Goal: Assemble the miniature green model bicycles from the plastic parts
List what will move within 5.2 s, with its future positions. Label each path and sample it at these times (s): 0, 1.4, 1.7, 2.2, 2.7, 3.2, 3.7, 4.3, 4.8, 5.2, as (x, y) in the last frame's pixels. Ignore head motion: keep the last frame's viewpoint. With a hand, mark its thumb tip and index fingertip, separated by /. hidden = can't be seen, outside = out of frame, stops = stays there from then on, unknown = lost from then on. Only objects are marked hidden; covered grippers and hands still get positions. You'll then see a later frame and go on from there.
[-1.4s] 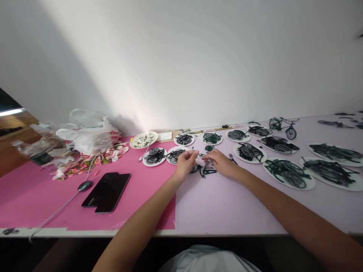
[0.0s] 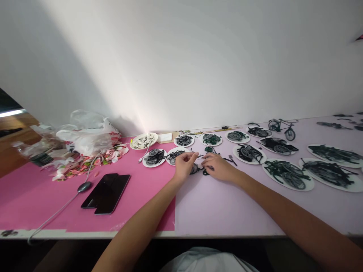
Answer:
right hand: (205, 167)/(201, 171) (200, 172)/(197, 173) (200, 171)/(202, 172) (201, 172)/(200, 167) (201, 172)/(198, 165) (202, 172)/(198, 167) (200, 174)/(196, 168) (205, 168)/(199, 170) (207, 155)/(203, 157) (206, 156)/(200, 156)

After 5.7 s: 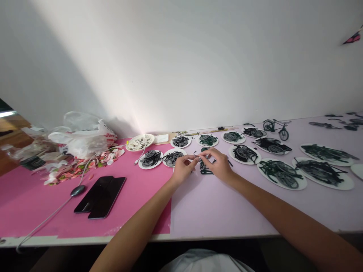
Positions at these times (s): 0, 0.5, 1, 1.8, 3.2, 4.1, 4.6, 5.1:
left hand: (201, 158)/(199, 161) (202, 160)/(201, 162) (204, 161)/(203, 164) (204, 162)/(202, 165) (203, 161)/(199, 169) (200, 159)/(201, 163) stops
right hand: (202, 156)/(200, 156) (202, 156)/(200, 158) (201, 156)/(200, 157) (201, 156)/(200, 158) (198, 169)/(194, 158) (197, 166)/(196, 154) stops

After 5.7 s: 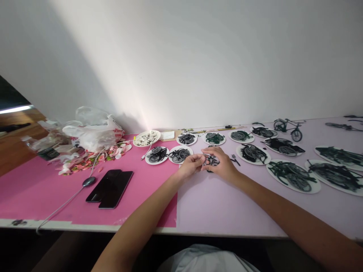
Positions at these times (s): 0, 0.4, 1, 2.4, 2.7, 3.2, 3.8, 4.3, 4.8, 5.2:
left hand: (208, 159)/(206, 162) (208, 160)/(203, 163) (208, 161)/(202, 164) (207, 157)/(202, 161) (206, 156)/(202, 161) (201, 150)/(198, 155) (202, 152)/(199, 157) (203, 152)/(201, 157) stops
right hand: (201, 168)/(202, 152) (201, 168)/(201, 152) (200, 171)/(200, 154) (221, 144)/(219, 145) (214, 156)/(214, 157) (205, 172)/(203, 170) (207, 168)/(206, 170) (207, 168)/(207, 171) (201, 171)/(200, 173) (201, 171)/(199, 175)

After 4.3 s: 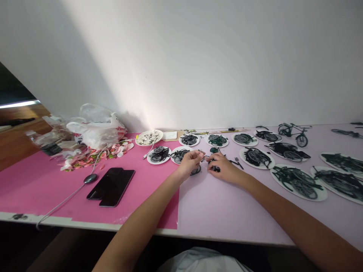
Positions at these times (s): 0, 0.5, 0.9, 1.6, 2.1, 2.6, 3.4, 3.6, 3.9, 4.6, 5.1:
right hand: (209, 170)/(209, 172) (203, 172)/(201, 174) (203, 172)/(201, 176) (203, 172)/(202, 176) (203, 172)/(202, 174) (210, 159)/(206, 161) (211, 157)/(210, 161) stops

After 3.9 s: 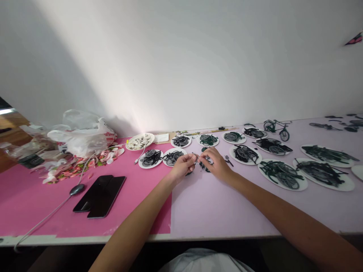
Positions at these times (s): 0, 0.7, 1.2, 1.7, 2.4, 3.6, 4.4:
right hand: (201, 158)/(201, 162) (201, 159)/(201, 162) (201, 159)/(200, 160) (201, 159)/(200, 161) (201, 159)/(201, 161) (199, 159)/(203, 154) (200, 160)/(201, 153)

